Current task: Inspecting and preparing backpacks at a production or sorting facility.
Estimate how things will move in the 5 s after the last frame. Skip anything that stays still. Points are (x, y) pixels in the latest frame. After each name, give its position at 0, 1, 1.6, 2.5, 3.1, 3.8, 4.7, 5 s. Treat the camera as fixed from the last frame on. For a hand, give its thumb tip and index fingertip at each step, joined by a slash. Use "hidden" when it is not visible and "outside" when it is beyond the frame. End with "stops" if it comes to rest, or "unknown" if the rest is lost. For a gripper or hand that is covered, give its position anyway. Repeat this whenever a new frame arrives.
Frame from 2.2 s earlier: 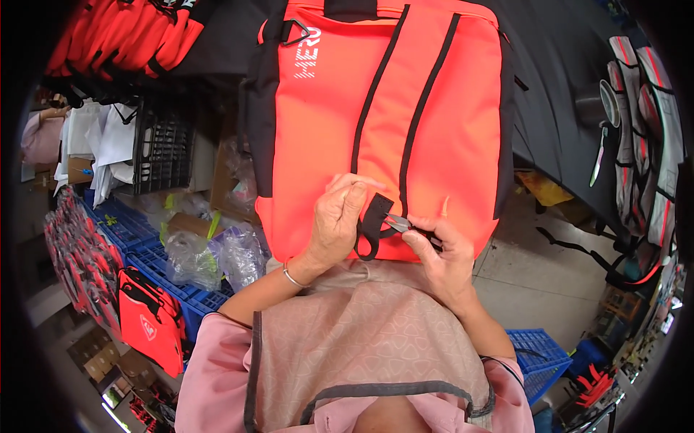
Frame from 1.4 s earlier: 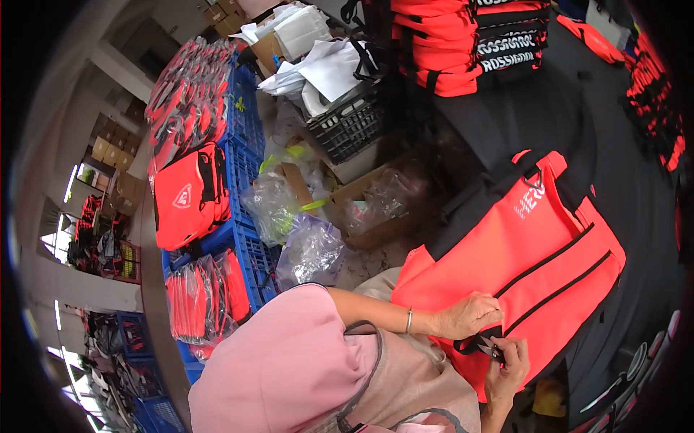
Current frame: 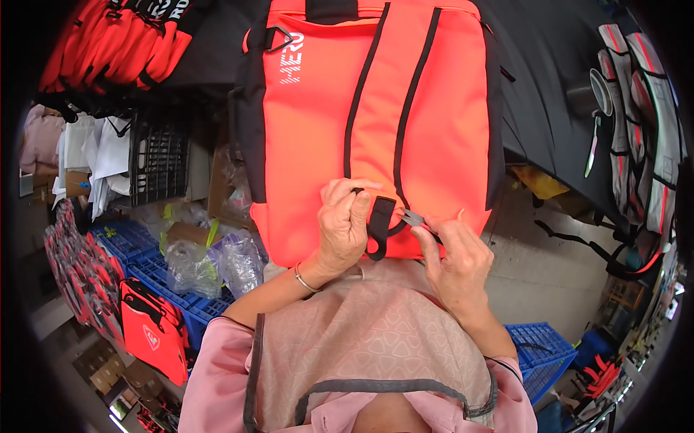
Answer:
thread snips with orange cord: (421, 224) (426, 229) (434, 216) (410, 225) (411, 231) (441, 233) (419, 185) (409, 173)
left hand: (366, 192)/(367, 209) (364, 188)/(377, 190) (365, 190)/(375, 201) (372, 189)/(382, 197) (370, 189)/(381, 192) (401, 238)/(407, 223) (376, 194)/(389, 208) (371, 187)/(386, 203)
right hand: (416, 232)/(432, 225) (418, 235)/(425, 228) (427, 217)/(439, 205) (408, 231)/(423, 228) (413, 235)/(424, 228) (435, 241)/(455, 232) (401, 197)/(403, 188) (399, 193)/(399, 190)

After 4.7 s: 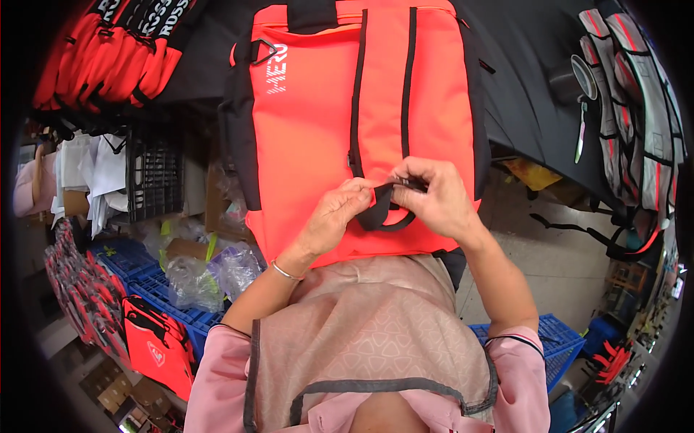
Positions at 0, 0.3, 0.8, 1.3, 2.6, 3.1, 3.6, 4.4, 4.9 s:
orange and black HERO backpack: (358, 130) (357, 128) (360, 121) (359, 125) (354, 127) (349, 108) (337, 113) (353, 111) (353, 111)
thread snips with orange cord: (408, 182) (398, 171) (485, 203) (485, 218) (390, 32) outside (449, 82) (420, 142) (401, 144)
left hand: (367, 194)/(381, 207) (362, 188)/(378, 203) (332, 143)/(348, 133) (419, 160)/(416, 108) outside (321, 35)/(304, 56) (366, 42)/(374, 31) (369, 152)/(368, 133) unknown
right hand: (391, 195)/(392, 186) (389, 191)/(388, 188) (470, 215)/(482, 208) (475, 232)/(466, 221) (378, 33)/(391, 32) outside (397, 67)/(414, 58) (409, 141)/(411, 135) (394, 147)/(403, 140)

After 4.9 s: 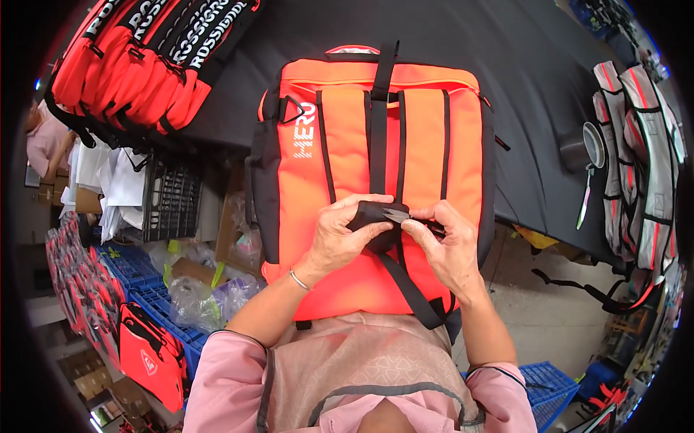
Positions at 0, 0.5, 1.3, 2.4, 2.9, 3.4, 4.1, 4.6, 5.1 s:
orange and black HERO backpack: (374, 184) (374, 183) (365, 213) (368, 208) (368, 193) (364, 185) (376, 191) (366, 194) (357, 200)
thread snips with orange cord: (414, 221) (418, 220) (368, 306) (420, 310) (428, 210) (406, 223) (344, 125) (372, 118) (381, 113)
right hand: (408, 224)/(417, 217) (412, 223)/(419, 219) (380, 308)/(373, 295) (394, 316)/(411, 288) (408, 214)/(425, 190) (396, 225)/(403, 218) (338, 130)/(355, 119) (359, 122)/(376, 109) (362, 116)/(378, 107)

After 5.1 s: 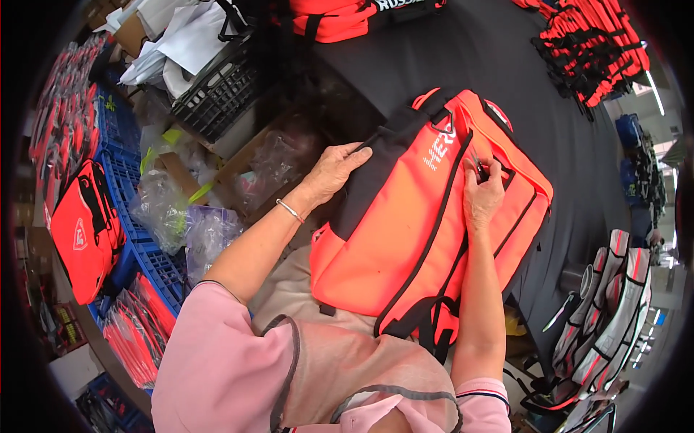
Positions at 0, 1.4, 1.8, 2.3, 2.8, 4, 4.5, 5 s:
orange and black HERO backpack: (425, 222) (429, 232) (432, 229) (432, 225) (431, 221) (437, 227) (455, 223) (431, 211)
thread snips with orange cord: (480, 170) (486, 171) (489, 171) (486, 174) (483, 175) (488, 169) (563, 206) (559, 241)
left hand: (369, 148)/(377, 146) (353, 258)/(346, 225) (354, 250)/(343, 219) (380, 184)/(364, 142) (372, 143)/(379, 144) (358, 252)/(353, 224) (341, 226)/(340, 197) (326, 215)/(328, 169)
right hand: (466, 162)/(480, 164) (471, 161)/(485, 163) (474, 161)/(486, 164) (473, 164)/(487, 167) (470, 164)/(483, 167) (473, 160)/(487, 166) (554, 204)/(554, 201) (560, 286)/(566, 286)

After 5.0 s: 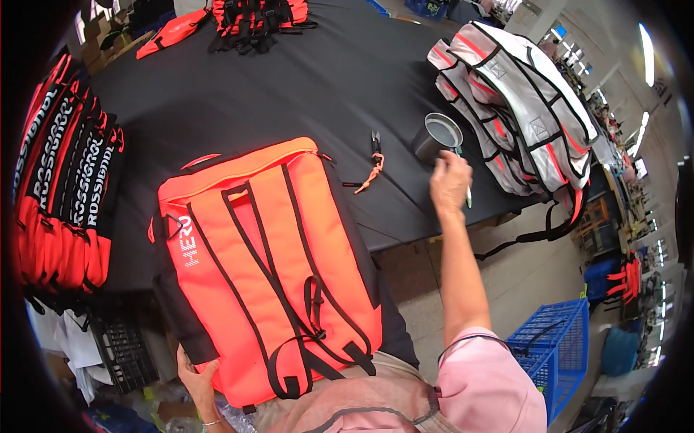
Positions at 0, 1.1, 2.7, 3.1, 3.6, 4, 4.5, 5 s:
orange and black HERO backpack: (271, 271) (260, 264) (239, 281) (240, 281) (236, 279) (234, 280) (237, 288) (236, 287)
white and green toothbrush: (467, 186) (464, 136) (337, 221) (338, 222) (300, 208) (290, 205) (297, 215) (264, 204)
left hand: (220, 363)/(191, 337) (212, 380)/(191, 371) (298, 248)/(293, 228) (293, 249)/(293, 234) (297, 251)/(295, 236) (296, 251)/(293, 237) (242, 245)/(234, 220) (241, 244)/(235, 219)
right hand: (436, 161)/(442, 152) (479, 142)/(474, 140) (368, 223)/(365, 212) (370, 221)/(365, 219) (332, 209)/(328, 206) (322, 205)/(324, 204) (326, 211)/(322, 209) (300, 208)/(291, 203)

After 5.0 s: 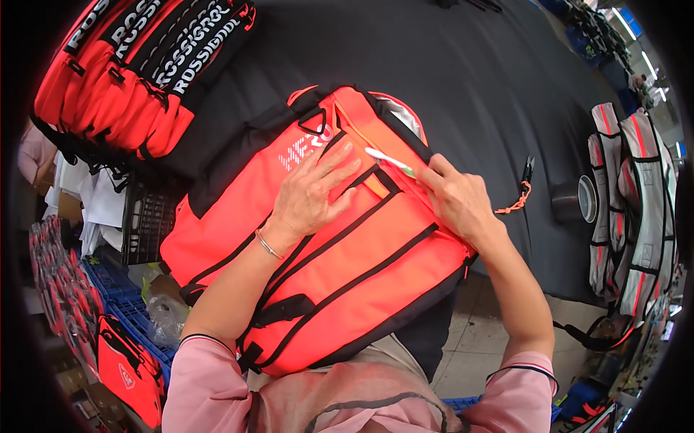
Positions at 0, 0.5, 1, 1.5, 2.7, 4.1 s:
orange and black HERO backpack: (320, 233) (315, 233) (311, 234) (311, 234) (305, 244) (323, 226)
white and green toothbrush: (398, 163) (386, 145) (381, 148) (372, 134) (391, 218) (579, 241)
left hand: (350, 191)/(357, 162) (352, 193)/(355, 167) (353, 192)/(355, 166) (353, 192)/(355, 166) (255, 218)/(234, 180) (226, 288)/(244, 283)
right hand: (433, 190)/(426, 179) (419, 158)/(413, 151) (410, 162)/(408, 158) (403, 150)/(398, 140) (384, 255)/(391, 228) (577, 260)/(585, 253)

